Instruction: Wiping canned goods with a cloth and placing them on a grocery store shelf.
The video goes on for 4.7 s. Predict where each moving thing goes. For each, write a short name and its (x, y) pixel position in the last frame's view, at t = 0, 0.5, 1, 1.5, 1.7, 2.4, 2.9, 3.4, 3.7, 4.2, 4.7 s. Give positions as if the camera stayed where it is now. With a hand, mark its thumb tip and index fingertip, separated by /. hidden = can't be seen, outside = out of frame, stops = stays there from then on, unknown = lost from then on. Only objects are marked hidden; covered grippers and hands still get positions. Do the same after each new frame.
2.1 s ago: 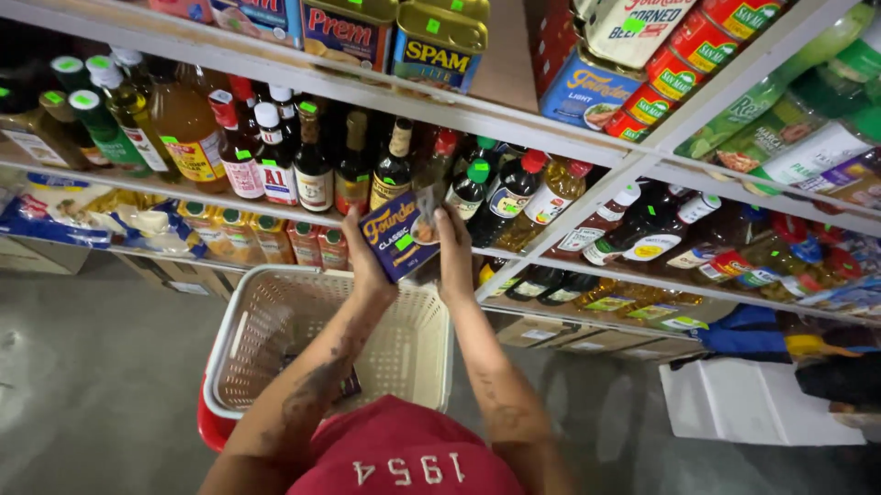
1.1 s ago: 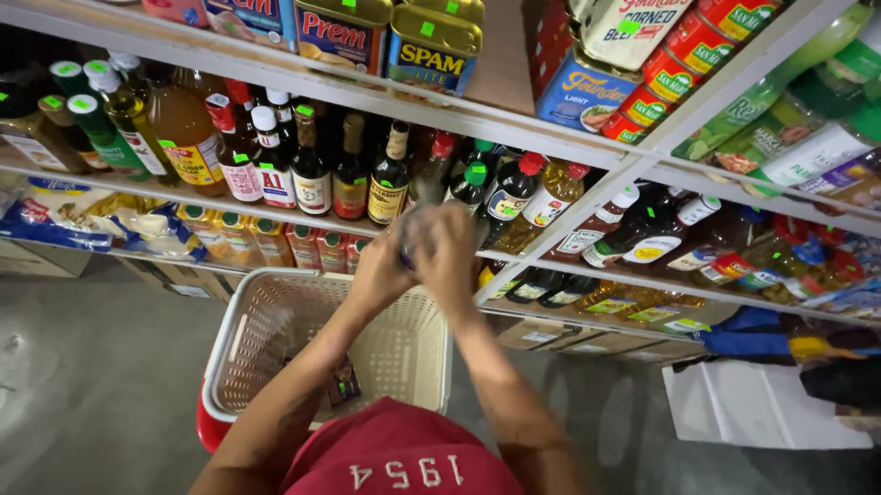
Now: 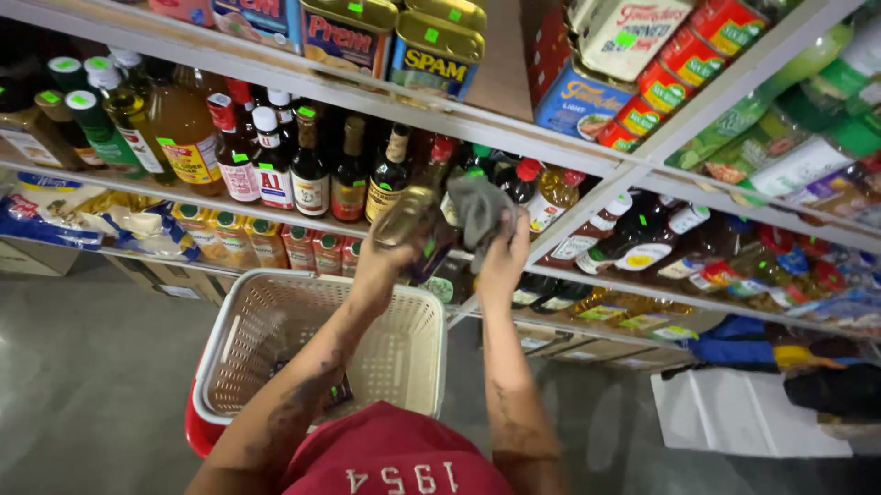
gray cloth: (476, 209) (421, 217) (491, 263) (544, 190) (544, 161) (544, 120) (584, 166) (578, 147) (569, 149) (527, 169) (371, 370)
dark blue Founders Classic can: (414, 234) (410, 248) (424, 232) (569, 125) (546, 80) (530, 87) (518, 52) (519, 41) (513, 36) (522, 68) (522, 68)
left hand: (431, 244)/(414, 208) (431, 273)/(415, 249) (445, 234)/(434, 198) (535, 183)/(530, 106) (538, 157)/(510, 68) (520, 77)/(543, 57) (497, 10)/(500, 4) outside outside (463, 93)/(502, 76) (319, 339)/(320, 345)
right hand: (488, 224)/(499, 198) (409, 228)/(421, 217) (478, 264)/(486, 237) (552, 145)/(626, 118) (541, 112)/(608, 73) (567, 121)/(568, 81) (530, 101)/(552, 55) (527, 89)/(539, 66) (517, 89)/(544, 34) (521, 144)/(527, 134) (354, 351)/(381, 335)

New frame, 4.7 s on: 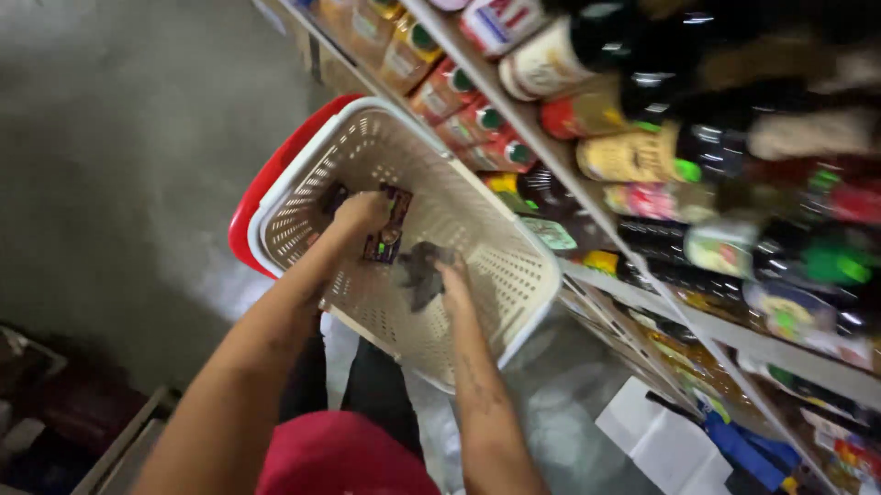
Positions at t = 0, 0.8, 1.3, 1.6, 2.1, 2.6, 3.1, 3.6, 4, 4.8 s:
gray cloth: (423, 272) (426, 244) (475, 264) (501, 231) (683, 236) (732, 269) (706, 292) (718, 300) (681, 286) (767, 295)
dark blue Founders Classic can: (384, 245) (415, 219) (439, 232) (472, 225) (604, 205) (714, 245) (751, 303) (747, 315) (654, 296) (696, 273)
left hand: (389, 203)/(384, 208) (420, 224)/(420, 219) (426, 260)/(432, 219) (474, 253)/(484, 216) (586, 181)/(578, 173) (669, 244)/(666, 248) (705, 288)/(667, 255) (715, 328)/(703, 265) (604, 355)/(627, 261) (696, 244)/(660, 221)
right hand: (421, 245)/(450, 241) (440, 229)/(447, 224) (463, 271)/(481, 233) (496, 234)/(513, 201) (596, 258)/(640, 218) (672, 310)/(732, 274) (744, 313)/(690, 261) (723, 296)/(706, 280) (620, 314)/(674, 307) (707, 320)/(779, 297)

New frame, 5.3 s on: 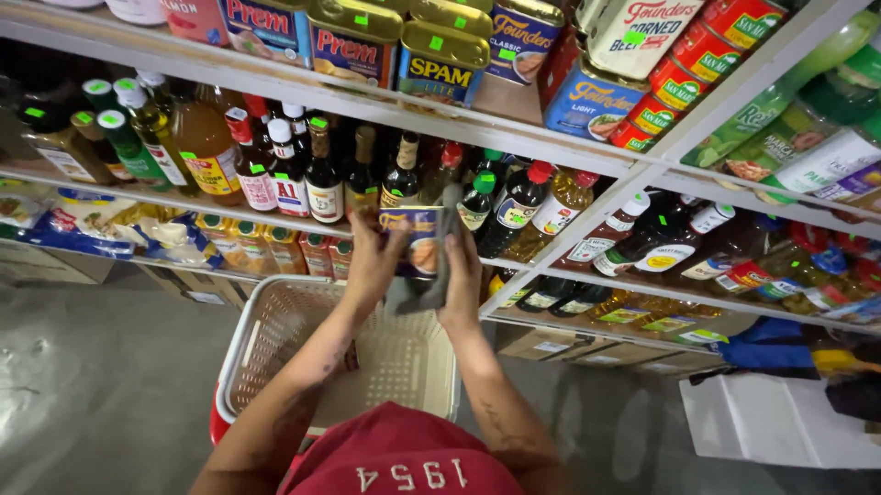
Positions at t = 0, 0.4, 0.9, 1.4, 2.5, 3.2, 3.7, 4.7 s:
gray cloth: (429, 275) (432, 238) (404, 252) (400, 237) (466, 232) (407, 235) (395, 249) (439, 228)
dark blue Founders Classic can: (412, 241) (410, 260) (399, 266) (396, 262) (421, 280) (400, 261) (390, 276) (407, 246)
left hand: (412, 221)/(378, 210) (381, 226)/(414, 232) (399, 241)/(399, 239) (350, 210)/(406, 211) (442, 315)/(430, 236) (418, 305)/(416, 253) (365, 208)/(397, 212) (406, 217)/(405, 215)
right hand: (440, 236)/(446, 212) (443, 220)/(437, 213) (395, 246)/(402, 219) (389, 286)/(391, 244) (496, 186)/(498, 178) (405, 266)/(398, 230) (395, 257)/(389, 239) (402, 252)/(417, 222)

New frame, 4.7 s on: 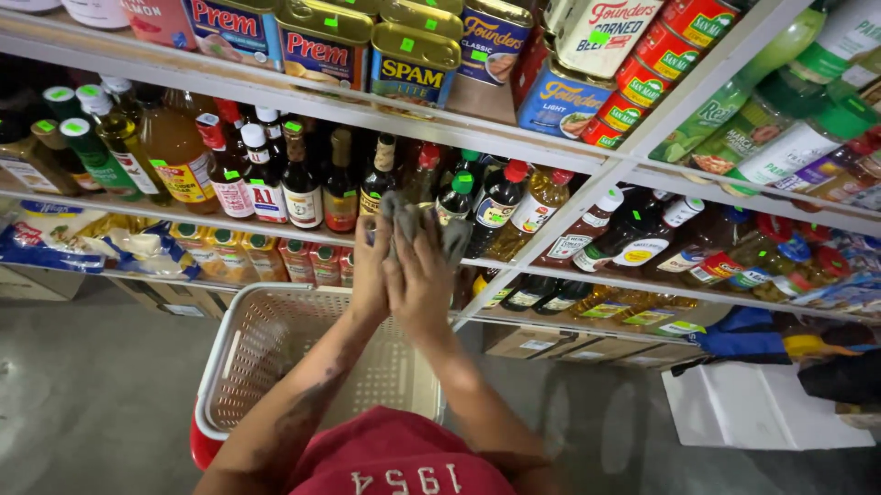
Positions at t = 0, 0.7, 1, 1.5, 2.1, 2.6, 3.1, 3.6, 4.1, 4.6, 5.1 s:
gray cloth: (420, 228) (428, 243) (463, 241) (588, 90) (565, 72) (527, 109) (515, 109) hidden hidden hidden (375, 353)
dark blue Founders Classic can: (390, 247) (395, 238) (424, 228) (530, 84) (512, 74) (507, 72) (504, 50) (505, 49) (503, 51) (503, 47) hidden
left hand: (387, 219)/(388, 217) (372, 216)/(390, 220) (432, 251)/(404, 196) (505, 142)/(487, 56) (510, 137)/(518, 76) (497, 132)/(501, 64) (488, 122)/(499, 59) (495, 123)/(495, 65) (512, 127)/(488, 100) (497, 136)/(493, 79) (356, 325)/(346, 327)
right hand: (384, 253)/(398, 223) (413, 256)/(414, 229) (431, 271)/(458, 203) (513, 120)/(589, 72) (530, 102)/(547, 80) (519, 125)/(530, 79) (522, 121)/(523, 60) (514, 118)/(508, 81) (512, 124)/(509, 85) (512, 131)/(510, 102) (371, 338)/(381, 329)

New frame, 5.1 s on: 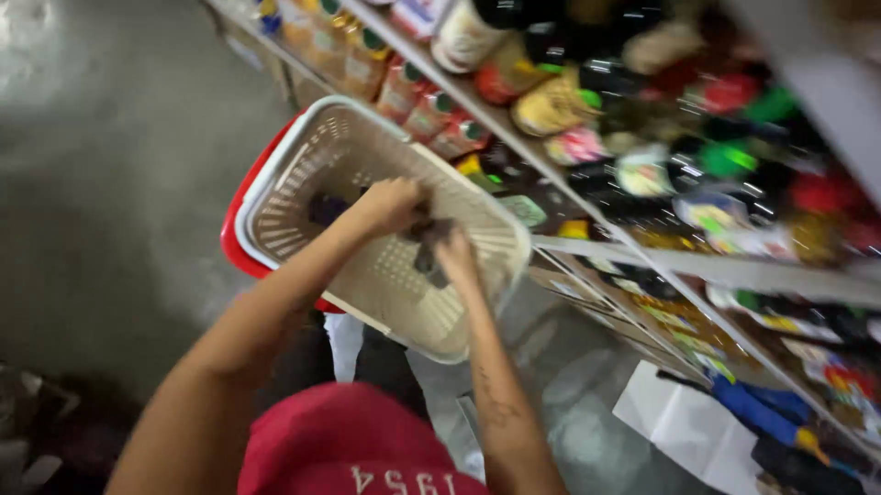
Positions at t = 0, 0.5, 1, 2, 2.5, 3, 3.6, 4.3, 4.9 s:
gray cloth: (431, 250) (416, 219) (426, 212) (582, 106) (591, 180) (638, 97) (616, 148) (672, 195) (588, 243)
dark blue Founders Classic can: hidden (408, 186) (427, 200) (486, 148) (567, 167) (565, 188) (541, 161) (533, 200) (611, 182)
left hand: (435, 218)/(420, 212) (394, 185)/(384, 181) (421, 202)/(421, 179) (509, 104)/(498, 100) (578, 91)/(542, 68) (612, 170)/(600, 108) (525, 63)/(568, 101) (561, 189)/(579, 126) (620, 101)/(565, 86)
right hand: (437, 236)/(448, 228) (428, 196)/(436, 209) (449, 194)/(443, 188) (549, 116)/(548, 120) (640, 142)/(618, 127) (639, 130)/(598, 123) (610, 173)/(647, 143) (645, 225)/(660, 160) (611, 198)/(686, 152)

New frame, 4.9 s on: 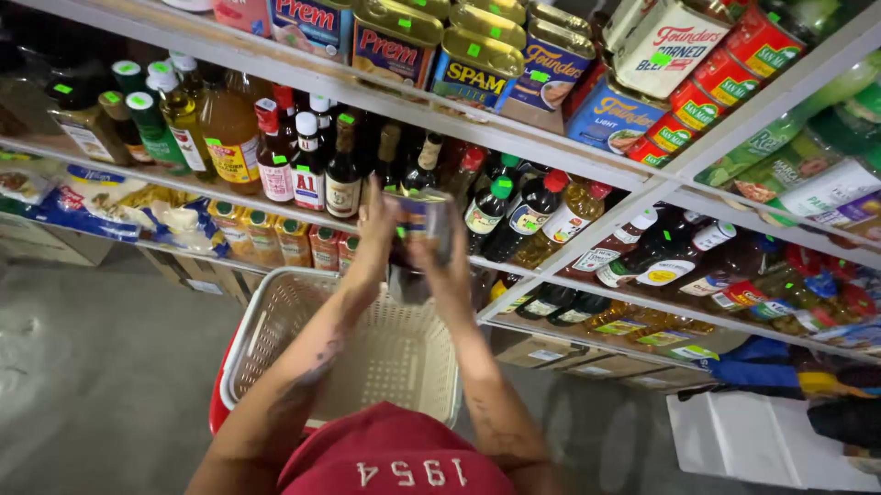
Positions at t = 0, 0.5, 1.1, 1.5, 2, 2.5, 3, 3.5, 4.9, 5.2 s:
gray cloth: (420, 268) (436, 229) (479, 213) (457, 212) (473, 253) (574, 223) (574, 171) (573, 123) (554, 141) (553, 143)
dark blue Founders Classic can: (418, 228) (414, 235) (420, 229) (430, 239) (441, 238) (581, 153) (555, 82) (556, 79) (555, 74) (556, 71)
left hand: (382, 187)/(378, 192) (389, 203)/(407, 217) (440, 243)/(416, 192) (455, 269)/(432, 214) (426, 201)/(421, 197) (566, 183)/(540, 95) (538, 151)/(516, 83) (535, 151)/(529, 94) (557, 124)/(538, 85) (554, 118)/(537, 89)
right hand: (406, 236)/(446, 193) (391, 263)/(399, 240) (485, 220)/(486, 208) (448, 214)/(431, 200) (479, 238)/(469, 220) (551, 180)/(625, 150) (556, 114)/(604, 70) (564, 104)/(586, 108) (561, 122)/(557, 105) (556, 125)/(557, 106)

